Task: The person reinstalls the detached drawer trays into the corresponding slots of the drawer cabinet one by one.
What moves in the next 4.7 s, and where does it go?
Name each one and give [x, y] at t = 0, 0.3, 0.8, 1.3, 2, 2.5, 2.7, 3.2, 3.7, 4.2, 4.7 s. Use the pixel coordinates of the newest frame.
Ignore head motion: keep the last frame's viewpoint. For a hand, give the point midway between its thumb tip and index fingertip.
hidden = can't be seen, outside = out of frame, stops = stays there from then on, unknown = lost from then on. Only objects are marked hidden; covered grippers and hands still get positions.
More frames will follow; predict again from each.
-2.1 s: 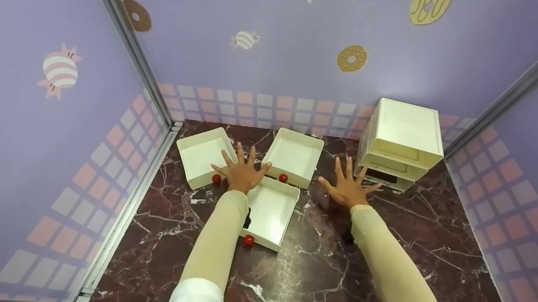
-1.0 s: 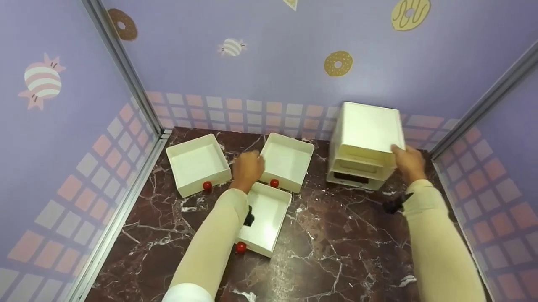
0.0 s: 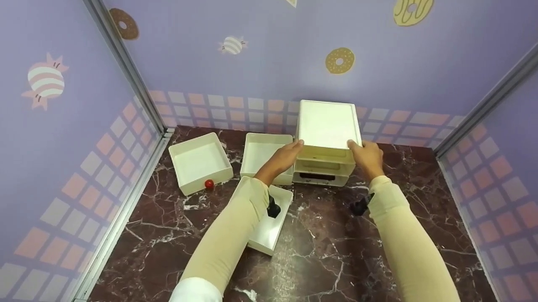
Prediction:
white drawer tray with red knob: [268, 220] [268, 220] [268, 220] [257, 214] [273, 216] [310, 215] [318, 213] [326, 209] [322, 202] [322, 197] [322, 197]
left hand: [298, 136] [293, 158] [248, 243] [247, 242] [272, 246] [310, 241] [318, 240] [327, 235] [325, 225] [325, 222] [336, 250]

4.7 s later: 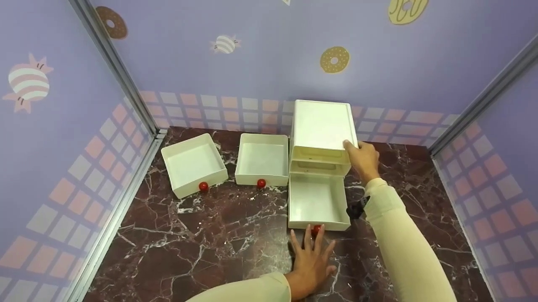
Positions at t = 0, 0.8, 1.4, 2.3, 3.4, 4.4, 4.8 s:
white drawer tray with red knob: [319, 199] [318, 190] [318, 190] [317, 183] [314, 177] [318, 179] [318, 179]
left hand: [333, 251] [329, 231] [329, 223] [319, 205] [310, 194] [264, 170] [262, 176]

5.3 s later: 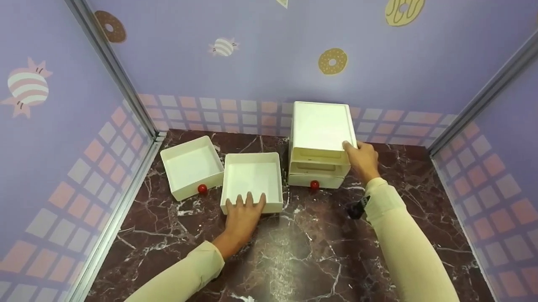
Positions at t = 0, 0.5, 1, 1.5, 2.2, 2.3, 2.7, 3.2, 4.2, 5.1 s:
white drawer tray with red knob: [252, 182] [264, 205] [295, 212] [322, 208] [322, 193] [321, 191] [320, 187] [321, 187] [319, 174] [320, 169]
left hand: [255, 198] [270, 221] [297, 236] [328, 230] [332, 212] [331, 209] [326, 206] [339, 245] [333, 200] [331, 191]

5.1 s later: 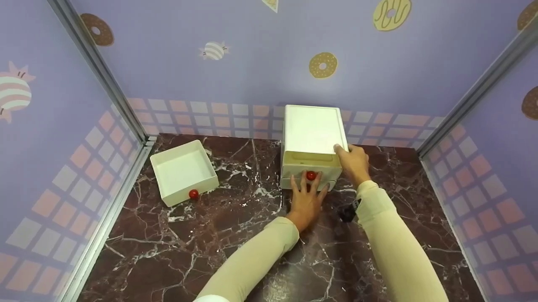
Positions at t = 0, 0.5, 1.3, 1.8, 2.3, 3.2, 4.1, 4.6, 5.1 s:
white drawer tray with red knob: [312, 172] [320, 178] stops
white drawer tray with red knob: [184, 172] [184, 172] [184, 172] [185, 172] [185, 172] [224, 176] [267, 199] [305, 197] [310, 194]
left hand: [324, 194] [315, 194] [204, 176] [192, 179] [192, 180] [230, 192] [273, 222] [309, 221] [315, 216]

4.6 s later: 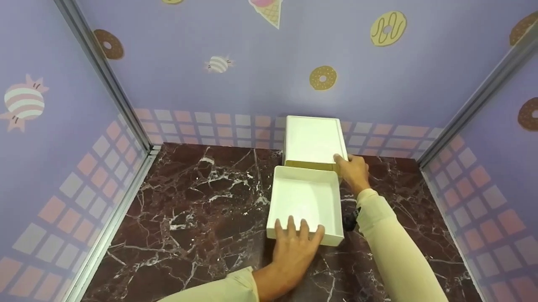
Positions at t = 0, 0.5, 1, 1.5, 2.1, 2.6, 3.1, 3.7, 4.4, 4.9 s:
white drawer tray with red knob: [305, 205] [310, 202] [316, 201] [319, 199] [317, 195] [317, 184] [317, 180] [316, 173] stops
left hand: [309, 229] [316, 225] [323, 229] [326, 227] [324, 222] [327, 200] [327, 187] [324, 175] [323, 167] [321, 167]

